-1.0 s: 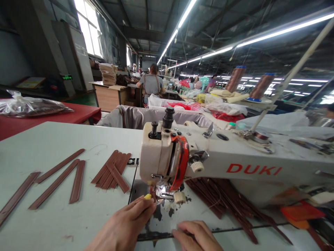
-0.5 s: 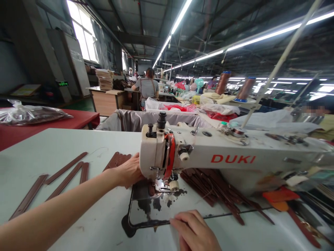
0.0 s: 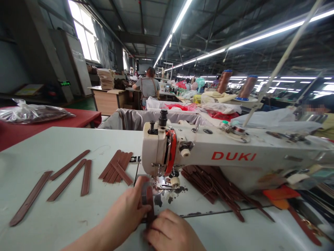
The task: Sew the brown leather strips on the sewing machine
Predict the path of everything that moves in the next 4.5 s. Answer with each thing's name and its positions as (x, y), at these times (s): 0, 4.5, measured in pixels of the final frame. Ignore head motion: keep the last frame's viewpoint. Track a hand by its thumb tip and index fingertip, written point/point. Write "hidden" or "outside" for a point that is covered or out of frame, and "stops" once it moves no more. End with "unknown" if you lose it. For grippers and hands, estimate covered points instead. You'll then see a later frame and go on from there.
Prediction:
left hand: (144, 207)/(149, 191) (144, 177)/(150, 183)

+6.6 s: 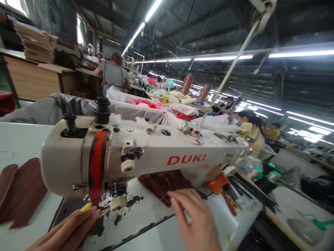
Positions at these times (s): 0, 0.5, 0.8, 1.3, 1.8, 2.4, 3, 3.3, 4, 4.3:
brown leather strip: hidden (65, 212) (46, 206) (13, 196) stops
brown leather strip: hidden (184, 202) (162, 214) outside outside (88, 209) (89, 203) (39, 249) outside (78, 244)
right hand: (176, 202)/(168, 199) (195, 198)/(193, 190) unknown

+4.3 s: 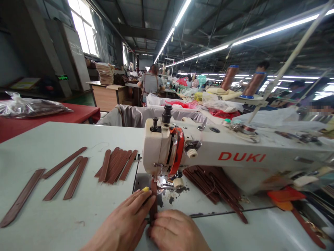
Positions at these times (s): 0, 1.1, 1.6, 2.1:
brown leather strip: (153, 204) hidden (154, 179) hidden
brown leather strip: hidden hidden (229, 190) (154, 213)
right hand: (158, 232)/(149, 233) (227, 180)/(219, 175) (232, 180)/(227, 173) (153, 218)/(151, 223)

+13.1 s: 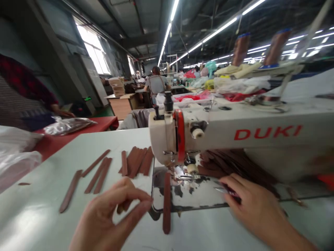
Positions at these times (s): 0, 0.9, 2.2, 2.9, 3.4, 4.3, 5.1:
thread snips: (228, 191) (231, 192) (232, 192) (238, 198) (190, 191) (205, 209) (199, 189)
left hand: (149, 199)/(147, 210) (166, 169)/(168, 171) (168, 168)/(170, 172) (169, 167)/(169, 169) (168, 168)/(171, 171) (168, 174)/(170, 177) (191, 216)/(194, 215)
right hand: (231, 193)/(223, 188) (231, 190)/(222, 187) (230, 189)/(223, 187) (232, 193)/(223, 190) (173, 171)/(182, 173) (189, 204)/(195, 217) unknown

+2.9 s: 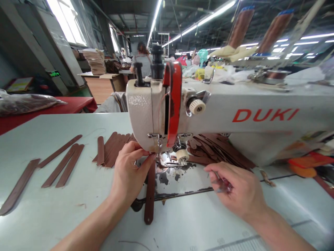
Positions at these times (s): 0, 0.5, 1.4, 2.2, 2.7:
thread snips: (222, 183) (175, 178) (190, 196) (184, 176) (181, 167)
left hand: (153, 154)/(153, 156) (152, 155)/(155, 158) (152, 162)/(154, 165) (175, 208)/(178, 204) (147, 165)/(153, 170)
right hand: (216, 178)/(208, 175) (158, 158)/(167, 160) (174, 193)/(179, 205) unknown

